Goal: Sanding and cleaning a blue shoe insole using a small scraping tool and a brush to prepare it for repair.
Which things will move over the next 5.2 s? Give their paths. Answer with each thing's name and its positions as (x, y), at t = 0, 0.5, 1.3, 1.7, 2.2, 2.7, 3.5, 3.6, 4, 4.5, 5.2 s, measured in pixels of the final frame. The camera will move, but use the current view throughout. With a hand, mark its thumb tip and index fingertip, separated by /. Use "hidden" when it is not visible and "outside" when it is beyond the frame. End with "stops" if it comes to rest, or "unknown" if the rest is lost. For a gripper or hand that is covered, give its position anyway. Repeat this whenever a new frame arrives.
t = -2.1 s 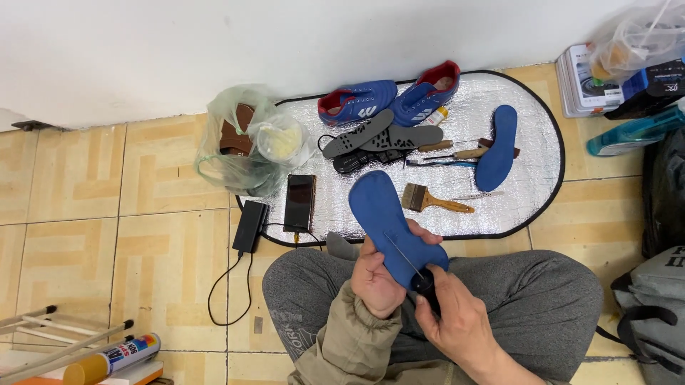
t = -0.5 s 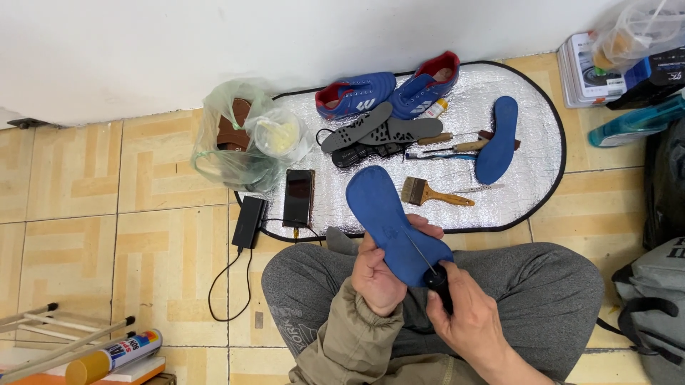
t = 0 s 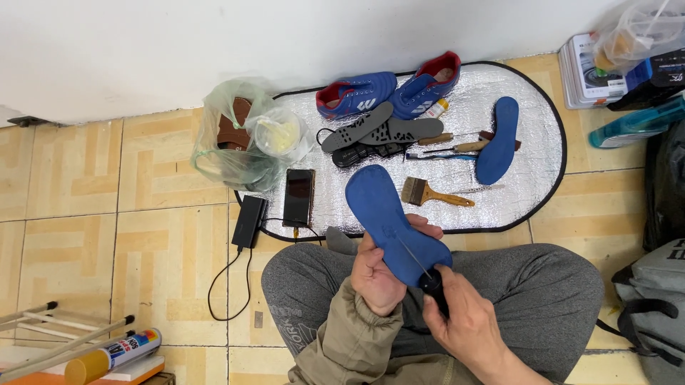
black-handled scraping tool with thin metal shaft: (429, 279) (423, 284) (429, 286) (424, 288) (427, 286) (423, 289) (431, 275) (439, 268) (437, 276) (445, 272) (434, 270)
left hand: (382, 253)/(407, 215) (378, 248)/(403, 207) (364, 227)/(408, 211) (363, 229)/(407, 212) (364, 229)/(408, 213) (364, 231)/(406, 211) (362, 233)/(400, 200) (364, 233)/(399, 199) (363, 232)/(396, 198) (363, 232)/(398, 199) (366, 234)/(401, 202)

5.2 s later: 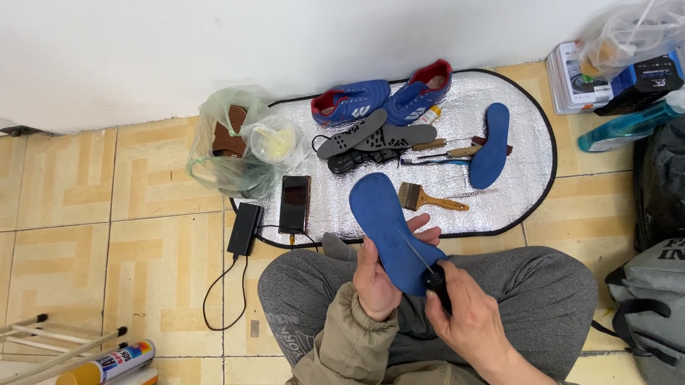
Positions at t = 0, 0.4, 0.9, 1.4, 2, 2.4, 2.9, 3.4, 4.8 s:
blue shoe insole: (393, 234) (394, 234) (400, 241) (393, 245) (392, 248) (392, 248) (393, 250) stops
left hand: (366, 240)/(400, 208) (366, 242)/(414, 221) (379, 248)/(410, 220) (339, 228)/(381, 193) (346, 236)/(383, 194) (346, 238)/(383, 197) (349, 239)/(387, 199) (350, 239)/(389, 198) (363, 244)/(397, 205)

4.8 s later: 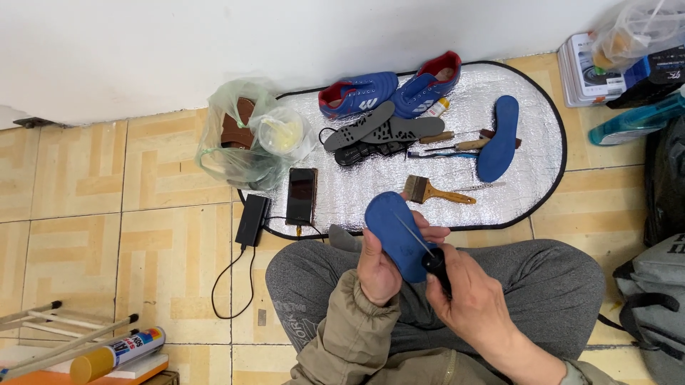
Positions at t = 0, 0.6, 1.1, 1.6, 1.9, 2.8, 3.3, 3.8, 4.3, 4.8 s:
blue shoe insole: (401, 240) (401, 240) (401, 241) (403, 241) (404, 242) (372, 228) (374, 239) (364, 231) (326, 220) (369, 238)
black-handled scraping tool with thin metal shaft: (432, 260) (427, 268) (429, 265) (427, 264) (428, 261) (432, 277) (437, 283) (432, 277) (448, 272) (461, 270)
left hand: (367, 232)/(401, 194) (366, 233)/(399, 194) (366, 234)/(401, 195) (369, 234)/(405, 198) (370, 235)/(408, 200) (389, 221)/(373, 200) (397, 240)/(387, 214) (387, 230)/(375, 209) (346, 209)/(351, 202) (394, 243)/(387, 219)
right hand: (434, 278)/(442, 243) (432, 283)/(437, 249) (432, 281)/(440, 249) (432, 280)/(439, 248) (430, 281)/(436, 248) (431, 302)/(421, 264) (437, 306)/(425, 280) (437, 293)/(429, 263) (451, 291)/(449, 257) (465, 287)/(466, 248)

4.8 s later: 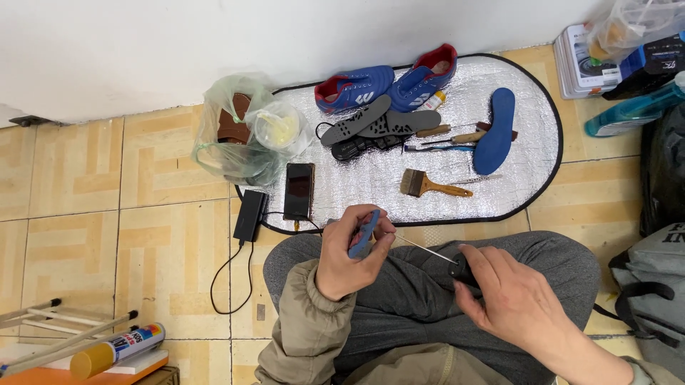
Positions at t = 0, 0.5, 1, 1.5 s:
blue shoe insole: (365, 234) (383, 240) (335, 219) (375, 239)
black-handled scraping tool with thin metal shaft: (458, 265) (459, 265) (473, 259) (474, 263)
left hand: (390, 239)/(383, 214) (390, 250)/(389, 214) (357, 217)/(347, 196) (400, 238)/(393, 216)
right hand: (463, 282)/(463, 243) (463, 279)/(467, 242) (478, 273)/(484, 235) (478, 275)/(484, 237)

